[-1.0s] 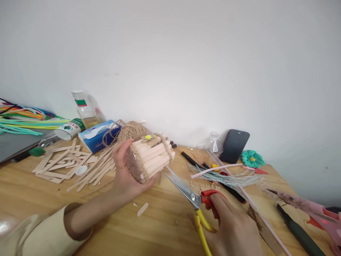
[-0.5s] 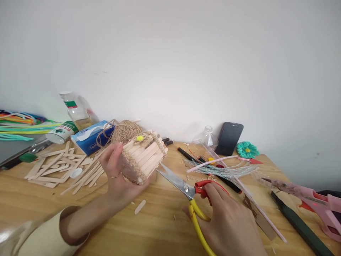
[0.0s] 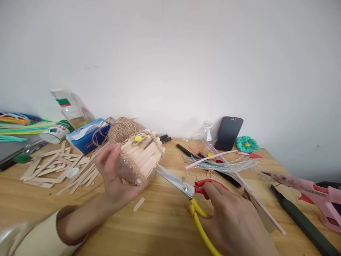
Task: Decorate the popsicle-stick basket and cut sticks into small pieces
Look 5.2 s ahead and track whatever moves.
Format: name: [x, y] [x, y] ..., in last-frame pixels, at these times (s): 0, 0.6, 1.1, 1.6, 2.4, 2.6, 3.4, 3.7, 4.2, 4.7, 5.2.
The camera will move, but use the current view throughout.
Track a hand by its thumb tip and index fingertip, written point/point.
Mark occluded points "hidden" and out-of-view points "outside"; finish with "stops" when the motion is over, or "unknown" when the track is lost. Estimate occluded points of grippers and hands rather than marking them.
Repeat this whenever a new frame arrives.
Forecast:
popsicle-stick basket with twine trim: [141, 156] [142, 158] hidden hidden [153, 175] [153, 176] [150, 167] [147, 161] [147, 162] [148, 165] [151, 168]
scissors with red and yellow handles: [193, 193] [194, 195] [194, 193] [214, 183] [206, 187] [205, 187] [205, 188] [206, 186] [204, 188] stops
right hand: [199, 202]/[200, 196] [205, 200]/[205, 202] [209, 194]/[207, 201] [204, 184]/[217, 182] [209, 183]/[215, 184] [208, 187]/[213, 184] [210, 187]/[214, 184] [210, 186]/[214, 183] [209, 189]/[214, 186] stops

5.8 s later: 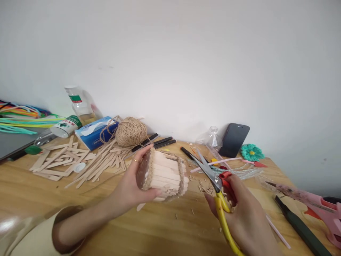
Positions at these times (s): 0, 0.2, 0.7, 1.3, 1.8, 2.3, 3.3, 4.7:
popsicle-stick basket with twine trim: [163, 174] [158, 167] [168, 179] [169, 175] [172, 184] [171, 181] [174, 186] [176, 189]
scissors with red and yellow handles: [220, 187] [209, 173] [206, 197] stops
left hand: [161, 188]/[152, 147] [155, 177]/[146, 139] [170, 184]/[163, 146] [172, 181]/[166, 146] [174, 190]/[171, 148] [173, 189]/[170, 145] [173, 195]/[173, 148] [179, 200]/[175, 152]
right hand: [208, 190]/[218, 187] [208, 188]/[211, 176] [206, 182]/[197, 179] [191, 183]/[182, 184] [191, 178]/[188, 185] [192, 188]/[184, 189] [201, 185]/[190, 187] [193, 174]/[185, 177]

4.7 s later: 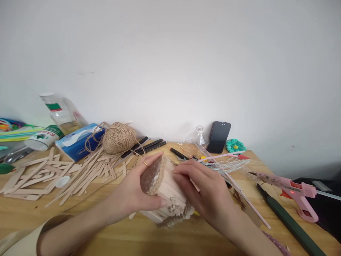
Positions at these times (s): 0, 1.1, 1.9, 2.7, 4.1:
popsicle-stick basket with twine trim: [165, 190] [161, 174] [164, 169] [165, 175] [166, 176]
left hand: [168, 201]/[164, 154] [164, 190]/[157, 145] [160, 188]/[150, 142] [161, 193]/[149, 151] [163, 193]/[150, 157]
right hand: [180, 173]/[173, 177] [180, 184]/[179, 189] [202, 158]/[193, 163] [194, 167]/[190, 177] [285, 174]/[266, 204]

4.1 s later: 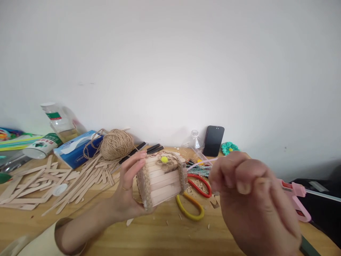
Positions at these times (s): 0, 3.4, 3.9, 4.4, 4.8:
popsicle-stick basket with twine trim: [161, 179] [149, 180] [146, 171] [144, 162] [139, 154]
left hand: [159, 197]/[145, 161] [140, 201]/[138, 203] unknown
right hand: [252, 171]/[240, 198] [182, 171]/[172, 172] [182, 171]/[173, 171] [226, 148]/[228, 148] [177, 216]/[172, 225]

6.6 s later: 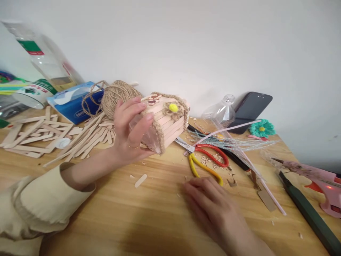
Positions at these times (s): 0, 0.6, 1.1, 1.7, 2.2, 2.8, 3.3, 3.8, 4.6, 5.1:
popsicle-stick basket with twine trim: [163, 121] [126, 87] [133, 81] [184, 140] [181, 153] [191, 143] [201, 143] [203, 145] [190, 138] [196, 157]
right hand: [191, 197]/[182, 187] [177, 186]/[166, 165] [156, 196]/[158, 157] [202, 161]/[201, 152] [212, 178]/[207, 172] [208, 173]/[206, 136] [209, 163]/[226, 166] [210, 163]/[225, 168] [223, 187]/[233, 128] [206, 167]/[242, 139]

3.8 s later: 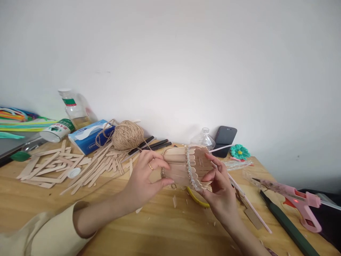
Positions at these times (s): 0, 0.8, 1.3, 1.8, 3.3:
popsicle-stick basket with twine trim: [186, 168] [177, 163] [183, 177] [185, 176] [165, 154]
left hand: [171, 177]/[169, 172] [161, 161]/[165, 158] [169, 163]/[176, 162] [187, 200]/[165, 152] [164, 168]/[151, 140]
right hand: [194, 182]/[204, 185] [197, 195]/[203, 155] [192, 186]/[206, 162] [198, 183]/[196, 164] [258, 151]/[248, 152]

